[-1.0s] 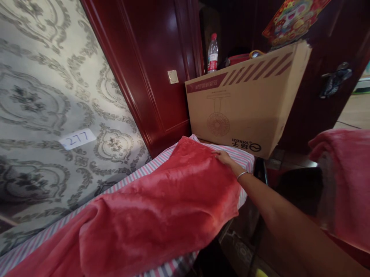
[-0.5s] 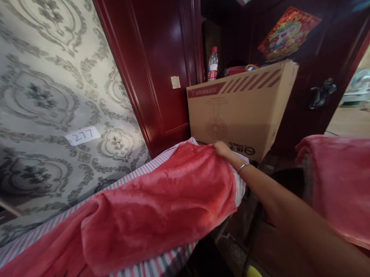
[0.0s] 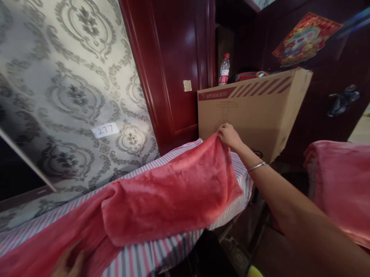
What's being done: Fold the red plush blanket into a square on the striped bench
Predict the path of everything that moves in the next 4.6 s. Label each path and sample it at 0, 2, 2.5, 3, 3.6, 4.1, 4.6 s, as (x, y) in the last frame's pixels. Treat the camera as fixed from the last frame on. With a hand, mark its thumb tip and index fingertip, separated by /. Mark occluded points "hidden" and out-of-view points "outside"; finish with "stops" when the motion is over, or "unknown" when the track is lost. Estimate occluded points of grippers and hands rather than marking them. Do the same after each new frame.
red plush blanket: (133, 209) (138, 204) (134, 202) (138, 201) (139, 204) (123, 213) (121, 210)
left hand: (82, 247)/(82, 242) (136, 162)/(138, 157) (203, 207)/(208, 197) (209, 191)/(213, 191) (214, 214)/(220, 210) (173, 212)/(175, 198) (156, 212)/(164, 204)
right hand: (219, 134)/(217, 134) (202, 151)/(202, 145) (226, 184)/(225, 184) (223, 202)/(223, 202) (231, 194)/(226, 204) (225, 179)/(228, 182) (227, 161)/(236, 165)

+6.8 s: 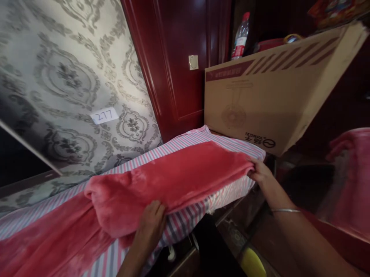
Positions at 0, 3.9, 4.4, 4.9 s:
red plush blanket: (133, 197) (185, 179) (182, 169) (179, 168)
right hand: (241, 156)/(253, 158) (203, 134)/(203, 133) (204, 131)/(205, 130) (206, 128)/(207, 127)

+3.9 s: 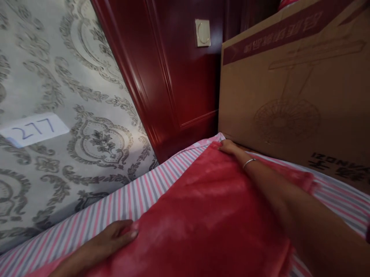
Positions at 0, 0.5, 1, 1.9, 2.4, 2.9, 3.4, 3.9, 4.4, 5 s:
red plush blanket: (194, 227) (190, 220) (184, 216) (181, 225) (170, 232) (145, 250) (140, 250) (150, 243) (161, 228) (158, 230)
right hand: (219, 147)/(219, 146) (220, 142)/(222, 140) (224, 138)/(224, 136) (223, 142)/(226, 143) (264, 159)/(262, 157) (294, 171)/(295, 169) (307, 172)/(299, 166) (305, 170)/(298, 166) (310, 169)/(301, 165) (310, 169)/(299, 167)

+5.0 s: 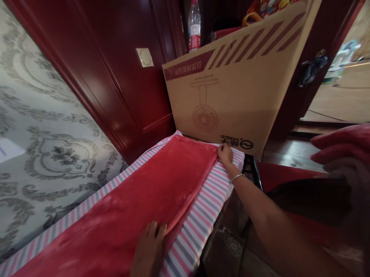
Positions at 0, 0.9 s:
red plush blanket: (130, 212) (126, 224)
left hand: (151, 238)/(161, 225) (149, 251)/(161, 238)

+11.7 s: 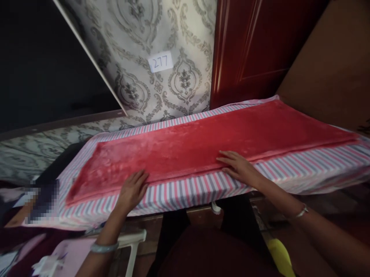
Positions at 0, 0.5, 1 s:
left hand: (144, 184)/(146, 175) (144, 185)/(150, 180) (103, 197)/(109, 184)

